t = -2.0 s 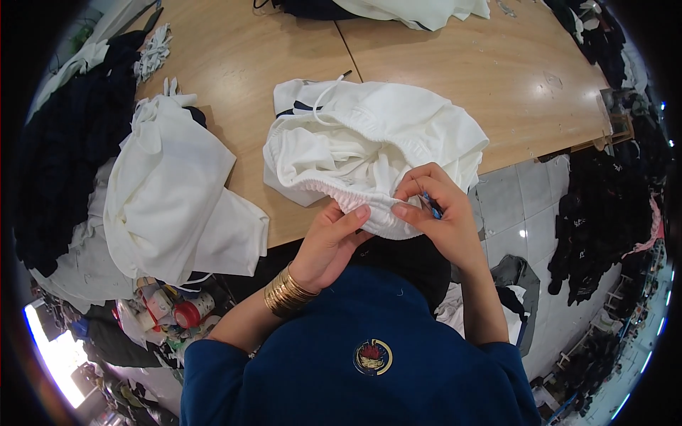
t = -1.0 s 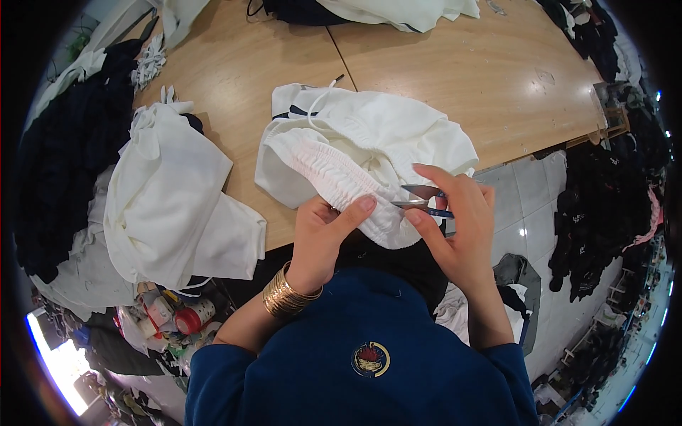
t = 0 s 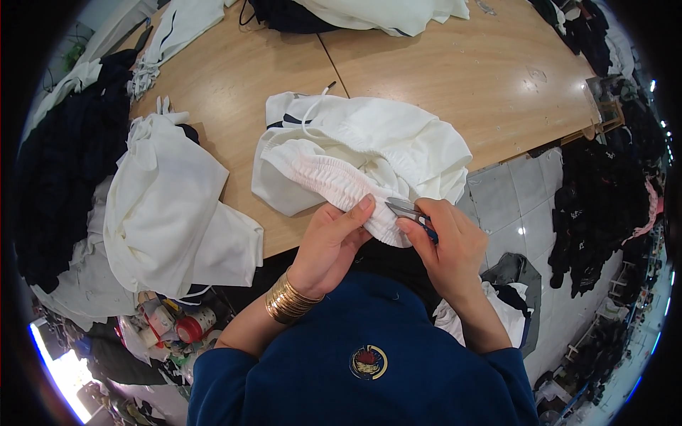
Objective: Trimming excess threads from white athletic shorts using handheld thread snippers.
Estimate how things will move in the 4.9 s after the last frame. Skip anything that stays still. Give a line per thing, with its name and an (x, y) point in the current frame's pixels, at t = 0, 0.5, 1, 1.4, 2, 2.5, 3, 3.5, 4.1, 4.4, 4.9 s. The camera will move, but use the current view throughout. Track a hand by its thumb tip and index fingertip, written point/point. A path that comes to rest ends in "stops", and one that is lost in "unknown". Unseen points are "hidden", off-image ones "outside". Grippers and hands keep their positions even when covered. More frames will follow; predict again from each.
white athletic shorts with navy trim: (360, 163) (359, 161) (360, 160) (362, 161) (365, 161) (364, 170) (373, 175) (368, 166) (374, 134) (378, 146) (398, 171)
blue-handled thread snippers: (412, 214) (428, 206) (455, 196) (450, 206) (457, 215) (525, 201) (462, 222) (469, 137) (511, 112) (505, 93) (493, 104)
left hand: (362, 196)/(381, 190) (373, 207)/(382, 194) (369, 217)/(375, 195) (372, 218)/(373, 190) (354, 201)/(362, 178) (318, 241)/(324, 238) (312, 172)/(324, 142) (345, 116)/(349, 114) (253, 47)/(283, 46) (292, 89)/(286, 93) (357, 106)/(369, 107)
right hand: (398, 223)/(420, 209) (413, 214)/(428, 203) (435, 203)/(445, 181) (423, 212)/(440, 186) (419, 215)/(437, 189) (503, 188)/(512, 175) (437, 211)/(450, 192) (450, 145)/(446, 141) (497, 128)/(490, 124) (487, 125)/(471, 115) (466, 141)/(451, 118)

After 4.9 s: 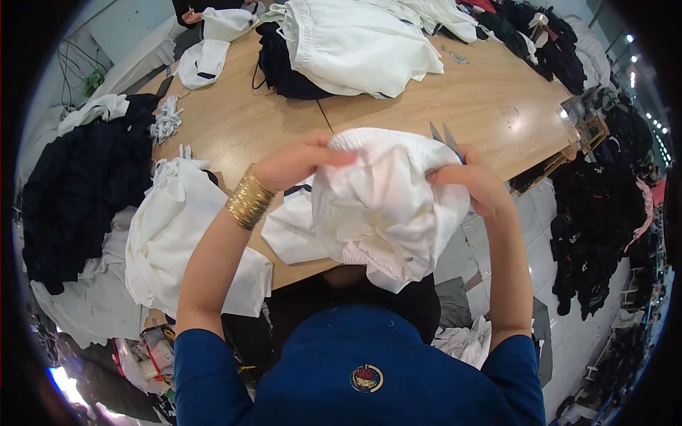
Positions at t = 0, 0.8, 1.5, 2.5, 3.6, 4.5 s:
white athletic shorts with navy trim: (378, 204) (358, 178) (344, 203) (374, 201) (364, 212) (374, 201)
blue-handled thread snippers: (449, 143) (485, 130) (391, 177) (477, 100) (427, 158) (333, 266)
left hand: (345, 157)/(355, 159) (227, 105)/(255, 90) (305, 117)/(332, 120) (337, 199)/(364, 177) (339, 157)/(359, 161) (316, 180)/(358, 173)
right hand: (429, 175)/(419, 161) (465, 144)/(460, 137) (358, 174)/(372, 157) (447, 86)/(454, 85) (390, 176)/(390, 162) (314, 272)/(322, 231)

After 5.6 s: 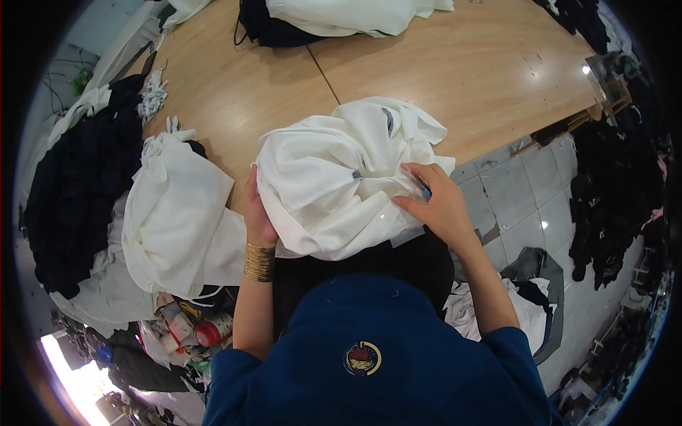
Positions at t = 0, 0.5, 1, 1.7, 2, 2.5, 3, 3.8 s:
white athletic shorts with navy trim: (350, 179) (337, 185) (338, 179) (360, 183) (373, 190) (440, 138) (564, 268) (516, 363)
blue-handled thread snippers: (422, 186) (414, 166) (418, 163) (451, 185) (465, 195) hidden hidden hidden
left hand: (251, 170)/(280, 154) (283, 184)/(283, 157) (280, 184)/(294, 170) (346, 202)/(348, 179) (309, 203)/(318, 184) (232, 44)/outside (433, 149)/(454, 120) (385, 137)/(396, 115)
right hand: (404, 196)/(410, 173) (384, 181)/(373, 173) (397, 168)/(394, 172) (366, 175)/(354, 175) (449, 213)/(445, 186) (631, 104)/(626, 84) (639, 322)/(640, 313) (537, 282)/(547, 275)

